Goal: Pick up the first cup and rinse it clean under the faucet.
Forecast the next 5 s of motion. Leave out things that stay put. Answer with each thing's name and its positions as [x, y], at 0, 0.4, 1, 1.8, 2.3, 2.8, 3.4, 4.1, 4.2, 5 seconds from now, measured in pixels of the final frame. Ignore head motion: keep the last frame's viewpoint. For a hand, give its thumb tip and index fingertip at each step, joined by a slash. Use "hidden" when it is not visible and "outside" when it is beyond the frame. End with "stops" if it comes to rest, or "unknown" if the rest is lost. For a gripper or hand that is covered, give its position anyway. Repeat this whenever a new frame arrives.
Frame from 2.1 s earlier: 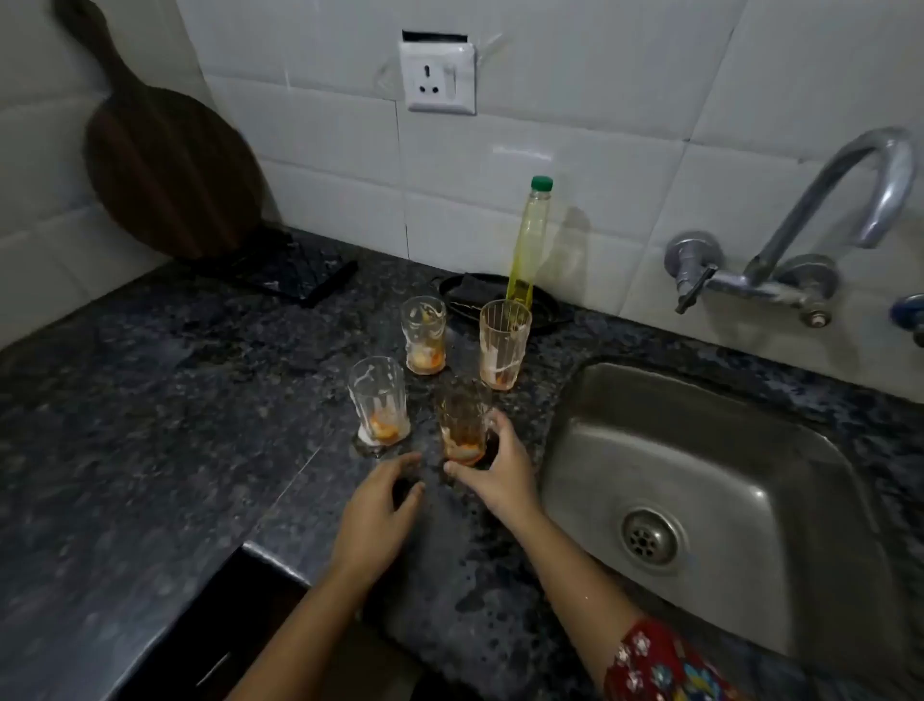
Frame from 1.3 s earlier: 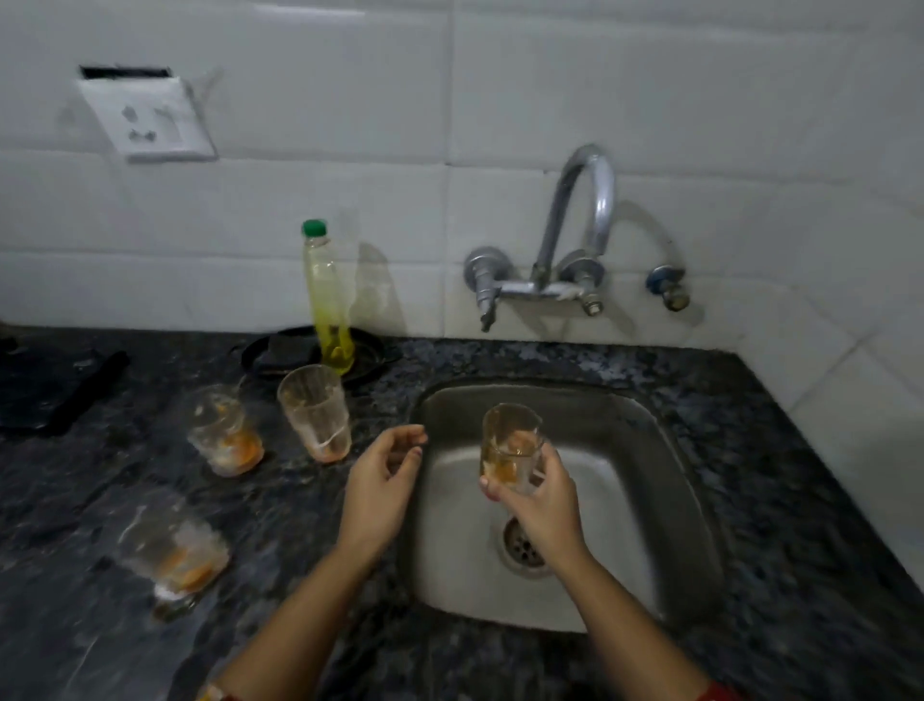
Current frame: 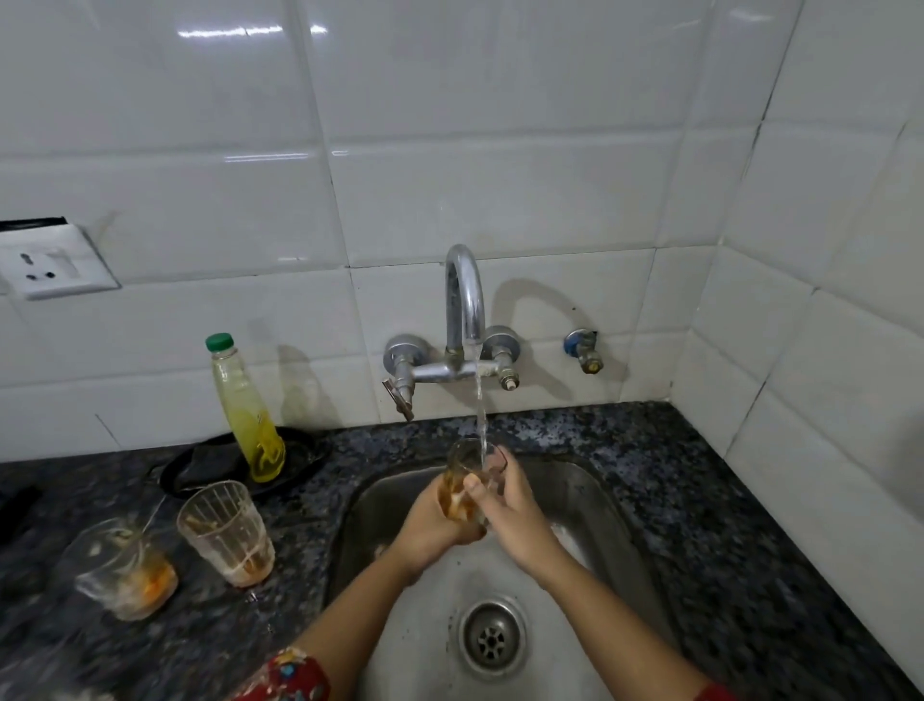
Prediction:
clear glass cup: [471, 481] [465, 476] [467, 468] [470, 460] [472, 464] [474, 464] [469, 480] [445, 512] [448, 506] [473, 484]
left hand: [482, 533]/[484, 485] [484, 496]/[472, 473] [485, 498]/[480, 452] [488, 473]/[475, 444] [491, 497]/[482, 456] [490, 492]/[480, 458] [483, 513]/[475, 468] [427, 547]/[437, 504] [442, 547]/[458, 503] [490, 503]/[491, 469]
right hand: [466, 482]/[482, 452] [484, 497]/[490, 498] [490, 477]/[484, 474] [486, 487]/[484, 495] [503, 473]/[495, 474] [495, 486]/[486, 481] [482, 500]/[462, 493] [468, 545]/[433, 522] [480, 532]/[450, 536] [497, 484]/[493, 491]

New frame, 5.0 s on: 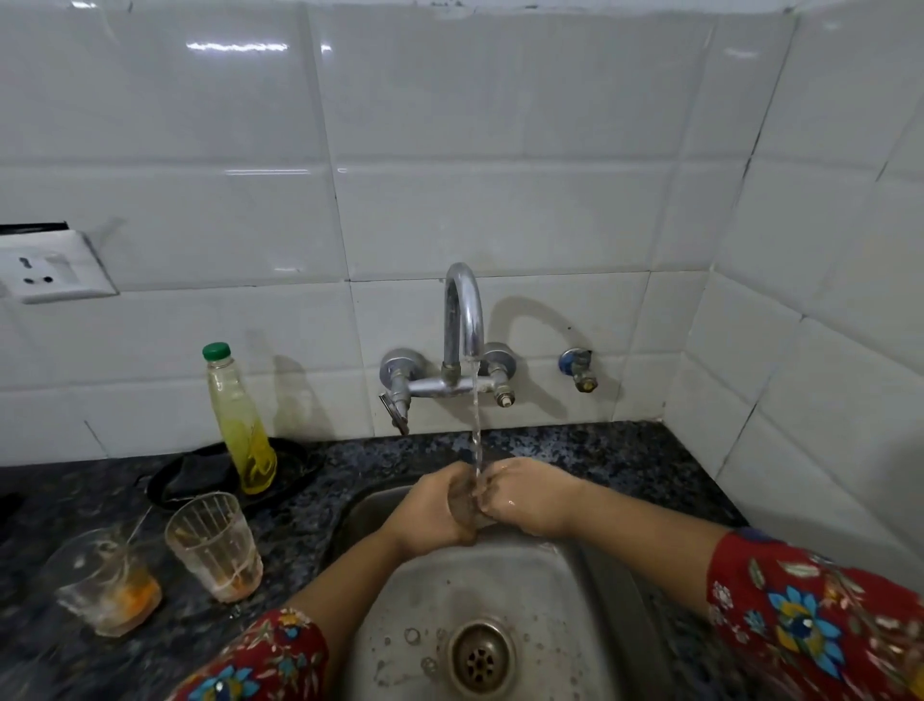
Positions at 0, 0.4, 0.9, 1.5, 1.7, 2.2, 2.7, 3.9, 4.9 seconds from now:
clear glass cup: [466, 500] [467, 498] [464, 493] [460, 501] [451, 544] [450, 535] [449, 525] [464, 497] [451, 521]
left hand: [483, 520]/[485, 486] [485, 526]/[483, 484] [486, 523]/[475, 482] [473, 542]/[473, 496] [442, 589]/[438, 528] [469, 568]/[462, 542] [476, 527]/[483, 507] [482, 522]/[469, 489] [462, 478]/[484, 497]
right hand: [490, 501]/[486, 508] [493, 516]/[487, 535] [490, 520]/[483, 541] [483, 534]/[461, 526] [466, 577]/[457, 559] [492, 507]/[478, 535] [450, 456]/[458, 482] [461, 423]/[467, 464] [462, 470]/[445, 471]

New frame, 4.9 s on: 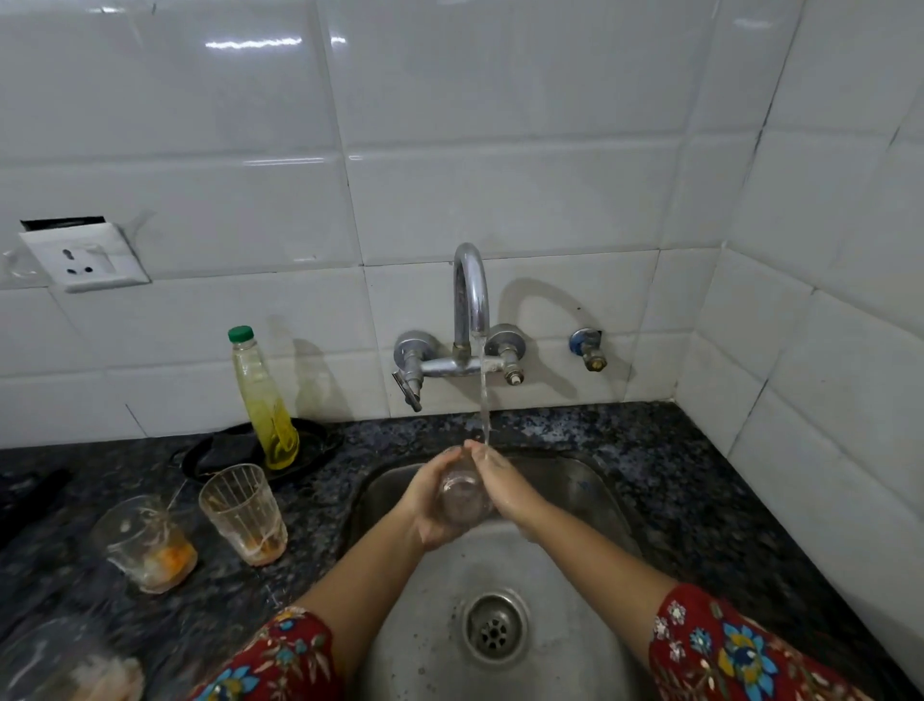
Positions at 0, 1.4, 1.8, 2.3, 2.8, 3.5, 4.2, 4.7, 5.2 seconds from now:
clear glass cup: [462, 491] [462, 427] [489, 455] [494, 465] [497, 479] [463, 459] [486, 477] [490, 489] [457, 454]
left hand: [472, 451]/[493, 469] [484, 406]/[487, 417] [495, 419]/[504, 415] [515, 423]/[512, 414] [510, 429]/[517, 426] [436, 466]/[476, 485] [508, 443]/[497, 450] [500, 433]/[508, 435] [426, 452]/[472, 478]
right hand: [472, 444]/[456, 446] [463, 482]/[460, 470] [477, 500]/[470, 493] [467, 496]/[472, 482] [473, 502]/[466, 496] [443, 408]/[466, 402] [474, 526]/[485, 488] [479, 502]/[462, 493] [432, 434]/[463, 424]

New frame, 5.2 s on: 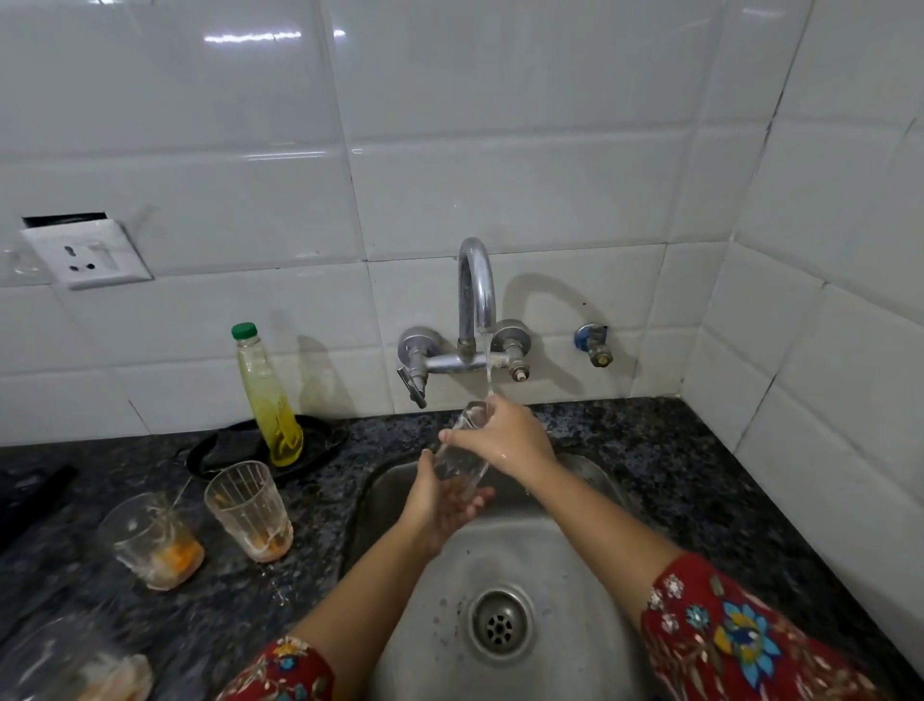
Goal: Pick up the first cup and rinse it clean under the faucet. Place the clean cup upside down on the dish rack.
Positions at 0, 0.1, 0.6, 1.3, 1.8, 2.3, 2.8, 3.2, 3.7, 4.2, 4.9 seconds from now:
clear glass cup: [462, 451] [461, 447] [511, 502] [491, 478] [502, 506] [519, 485] [437, 456] [95, 405] outside outside outside
left hand: [431, 449]/[478, 475] [432, 445]/[479, 469] [528, 444]/[515, 456] [431, 382]/[393, 359] [442, 408]/[423, 383] [463, 499]/[450, 476] [361, 451]/[364, 433] outside outside outside outside
right hand: [438, 431]/[469, 420] [435, 425]/[469, 417] [495, 547]/[492, 510] [466, 509]/[501, 467] [494, 530]/[498, 494] [507, 499]/[542, 439] [427, 457]/[463, 426] [96, 394]/[109, 404] outside outside outside

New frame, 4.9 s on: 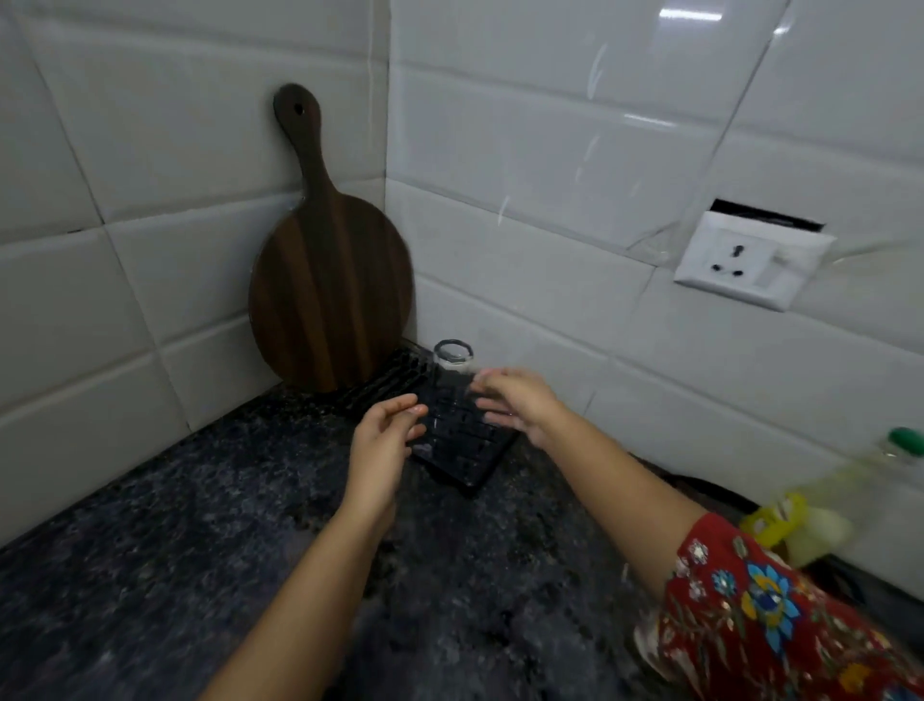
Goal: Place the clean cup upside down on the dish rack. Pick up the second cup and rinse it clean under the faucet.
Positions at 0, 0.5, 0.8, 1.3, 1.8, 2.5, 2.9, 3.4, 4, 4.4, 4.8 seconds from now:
left hand: [416, 404]/[418, 393] [632, 654]/[643, 629] outside outside outside outside outside outside outside outside outside
right hand: [473, 378]/[472, 377] [753, 674]/[727, 643] outside outside outside outside outside outside outside outside outside

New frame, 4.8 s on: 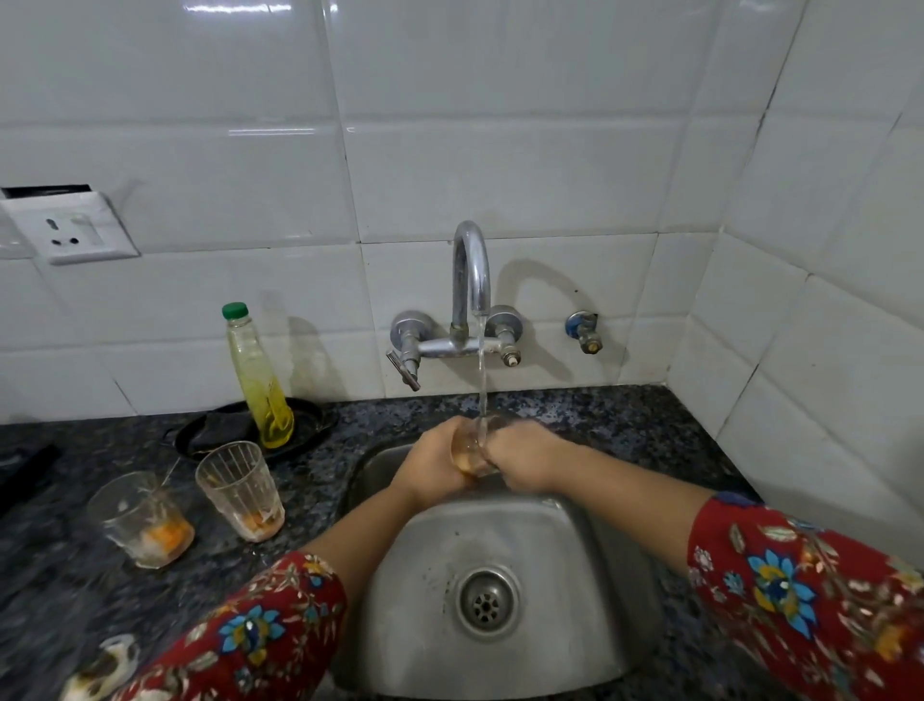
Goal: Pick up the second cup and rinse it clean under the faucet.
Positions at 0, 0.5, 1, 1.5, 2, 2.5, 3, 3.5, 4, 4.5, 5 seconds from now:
clear glass cup: [475, 447] [473, 447] [468, 453] [440, 497] [435, 492] [466, 464] [470, 457] [460, 469] [458, 477] [440, 498] [470, 464]
left hand: [490, 469]/[483, 434] [482, 463]/[478, 440] [477, 490]/[478, 442] [422, 504]/[436, 463] [416, 505]/[422, 465] [480, 488]/[471, 454] [477, 489]/[492, 459] [456, 512]/[466, 461] [454, 520]/[460, 459] [420, 541]/[422, 496] [490, 497]/[478, 473]
right hand: [498, 462]/[496, 468] [478, 482]/[479, 483] [486, 480]/[474, 483] [459, 530]/[439, 504] [480, 486]/[466, 480] [477, 483]/[471, 476] [485, 439]/[493, 444] [467, 503]/[466, 493] [480, 519]/[444, 506] [478, 491]/[456, 510] [481, 415]/[483, 440]

